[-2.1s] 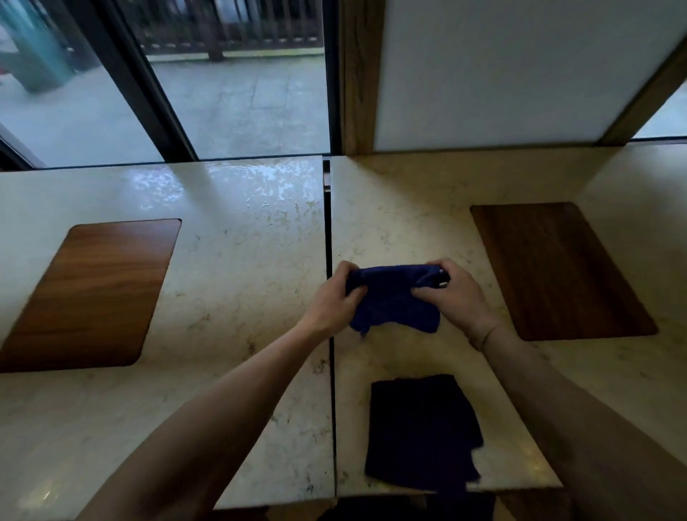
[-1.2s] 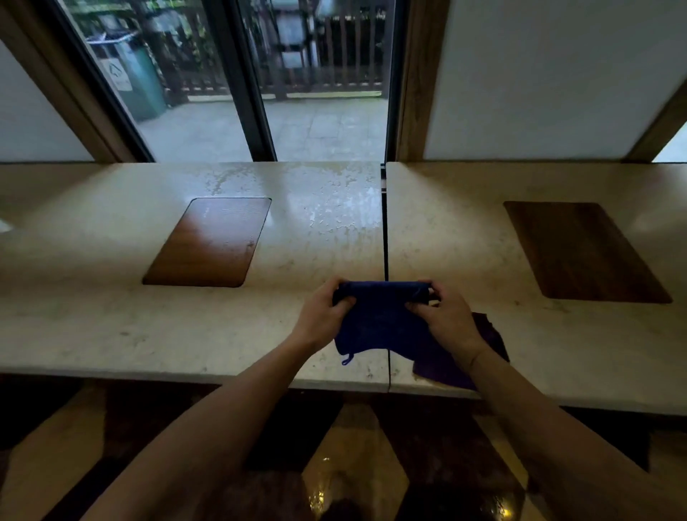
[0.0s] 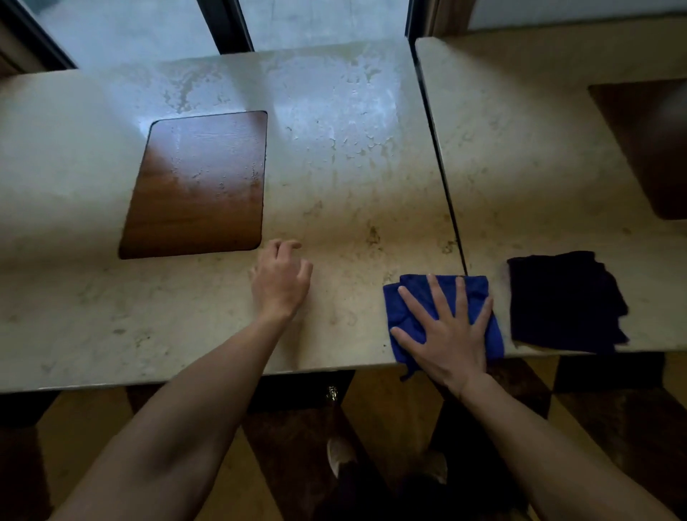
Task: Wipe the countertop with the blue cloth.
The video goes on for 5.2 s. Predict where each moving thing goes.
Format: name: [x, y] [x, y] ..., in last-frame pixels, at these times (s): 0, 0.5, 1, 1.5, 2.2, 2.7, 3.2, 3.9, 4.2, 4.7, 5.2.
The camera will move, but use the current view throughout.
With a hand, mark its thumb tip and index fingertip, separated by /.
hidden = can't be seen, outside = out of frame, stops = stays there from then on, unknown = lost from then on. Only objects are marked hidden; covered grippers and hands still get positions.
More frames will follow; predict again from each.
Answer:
blue cloth: [442, 320] [419, 252] [393, 114] [379, 51] [363, 236] [352, 315] [352, 106] [304, 86] [304, 180] [290, 336] [307, 131]
left hand: [302, 257]/[296, 242] [273, 190]/[264, 176] [263, 160]/[246, 147] [262, 168]/[245, 152] [255, 169]/[243, 157] [218, 172]/[210, 158] [171, 132]/[155, 120] [173, 132]/[156, 121] [169, 145]/[155, 135] [141, 167]/[132, 159] [138, 165]/[131, 150]
right hand: [396, 330]/[408, 286] [377, 251]/[395, 217] [359, 108]/[372, 86] [345, 45]/[357, 38] [330, 256]/[330, 225] [308, 301]/[327, 280] [318, 97]/[330, 77] [272, 94]/[274, 77] [273, 198]/[276, 175] [256, 334]/[277, 299] [282, 122]/[290, 99]

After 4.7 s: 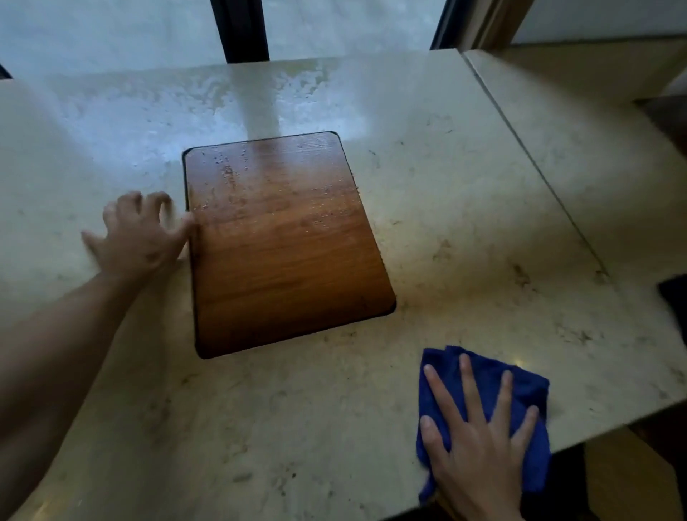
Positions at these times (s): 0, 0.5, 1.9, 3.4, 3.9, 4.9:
blue cloth: [483, 421] [395, 155] [380, 458] [217, 113] [264, 348] [200, 144]
left hand: [195, 216]/[170, 205] [182, 212]/[158, 191] [185, 215]/[159, 193] [186, 219]/[160, 192] [150, 220]/[151, 203] [97, 258]/[96, 228]
right hand: [423, 424]/[432, 370] [359, 145]/[363, 118] [327, 488]/[320, 412] [188, 124]/[168, 107] [238, 381]/[208, 347] [155, 142]/[150, 118]

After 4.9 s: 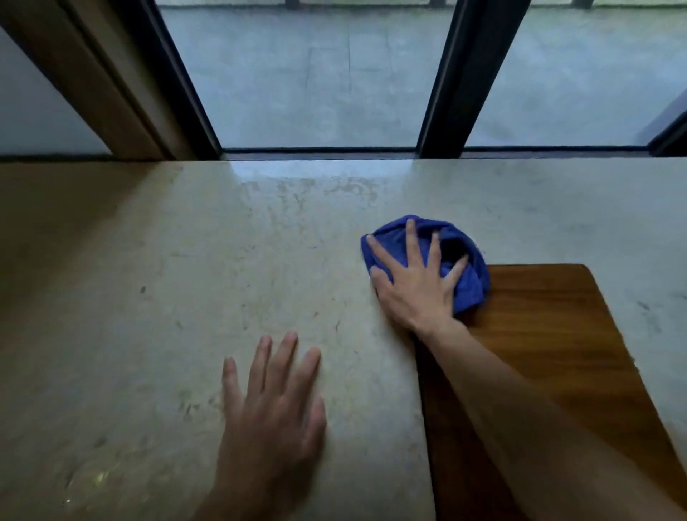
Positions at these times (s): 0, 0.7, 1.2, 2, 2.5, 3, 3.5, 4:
blue cloth: [426, 265] [364, 228] outside outside [329, 320] [322, 184] [256, 321] outside
left hand: [315, 404]/[311, 356] [319, 412]/[314, 360] [266, 427]/[274, 372] [119, 409]/[134, 355] [128, 416]/[139, 361] [130, 419]/[139, 360] [129, 407]/[139, 352] [123, 412]/[137, 357]
right hand: [377, 256]/[374, 225] [325, 251]/[311, 227] outside outside [285, 303]/[303, 261] [279, 172]/[297, 157] [208, 322]/[222, 282] outside

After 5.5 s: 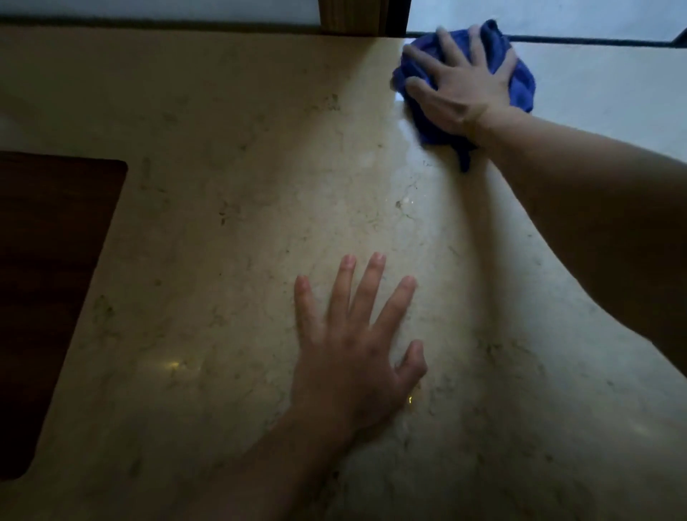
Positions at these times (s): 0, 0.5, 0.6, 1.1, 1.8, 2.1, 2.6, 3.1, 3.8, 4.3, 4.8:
blue cloth: [464, 86] [441, 304] [433, 430] outside [496, 200] [465, 94] [353, 205] outside [366, 377] [397, 96] [253, 187]
left hand: [410, 345]/[401, 282] [371, 339]/[372, 284] [352, 341]/[357, 285] [236, 347]/[242, 276] [240, 355]/[243, 286] [243, 353]/[245, 285] [233, 351]/[238, 278] [220, 343]/[233, 273] [216, 328]/[235, 274] [233, 339]/[239, 279] [195, 314]/[167, 251]
right hand: [410, 83]/[412, 51] [372, 325]/[366, 273] [358, 437]/[351, 374] outside [450, 157]/[486, 128] [413, 71]/[437, 46] [295, 203]/[297, 160] outside [326, 318]/[377, 288] [338, 75]/[373, 50] [196, 191]/[199, 151]

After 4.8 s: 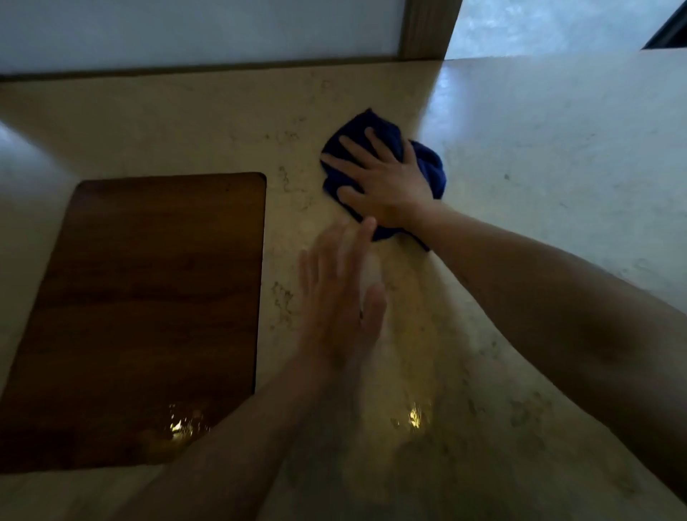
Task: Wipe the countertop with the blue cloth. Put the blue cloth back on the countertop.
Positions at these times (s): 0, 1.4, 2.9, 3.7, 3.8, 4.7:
blue cloth: [383, 176] [464, 160] outside hidden hidden hidden
left hand: [382, 275]/[362, 221] [186, 307]/[177, 267] outside unknown
right hand: [339, 185]/[329, 154] [416, 141]/[433, 119] outside unknown

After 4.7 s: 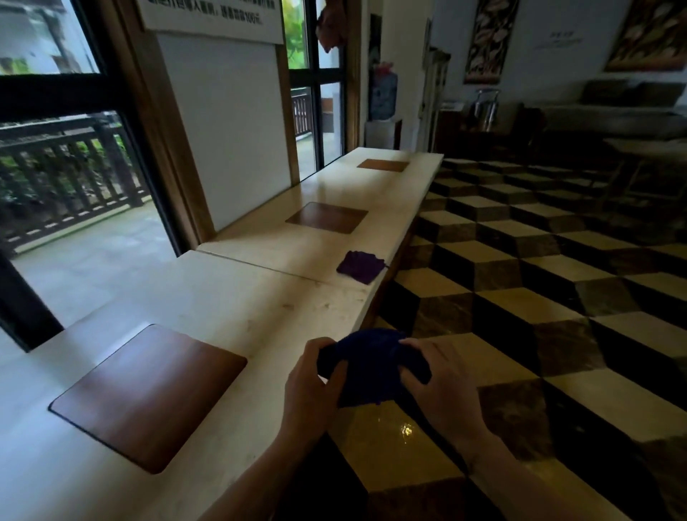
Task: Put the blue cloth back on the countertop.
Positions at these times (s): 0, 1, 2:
blue cloth: [372, 365] [426, 231] [361, 191]
left hand: [343, 358]/[341, 343] [411, 226]/[412, 213] [348, 193]/[347, 184]
right hand: [400, 365]/[402, 339] [441, 231]/[441, 221] [369, 186]/[367, 185]

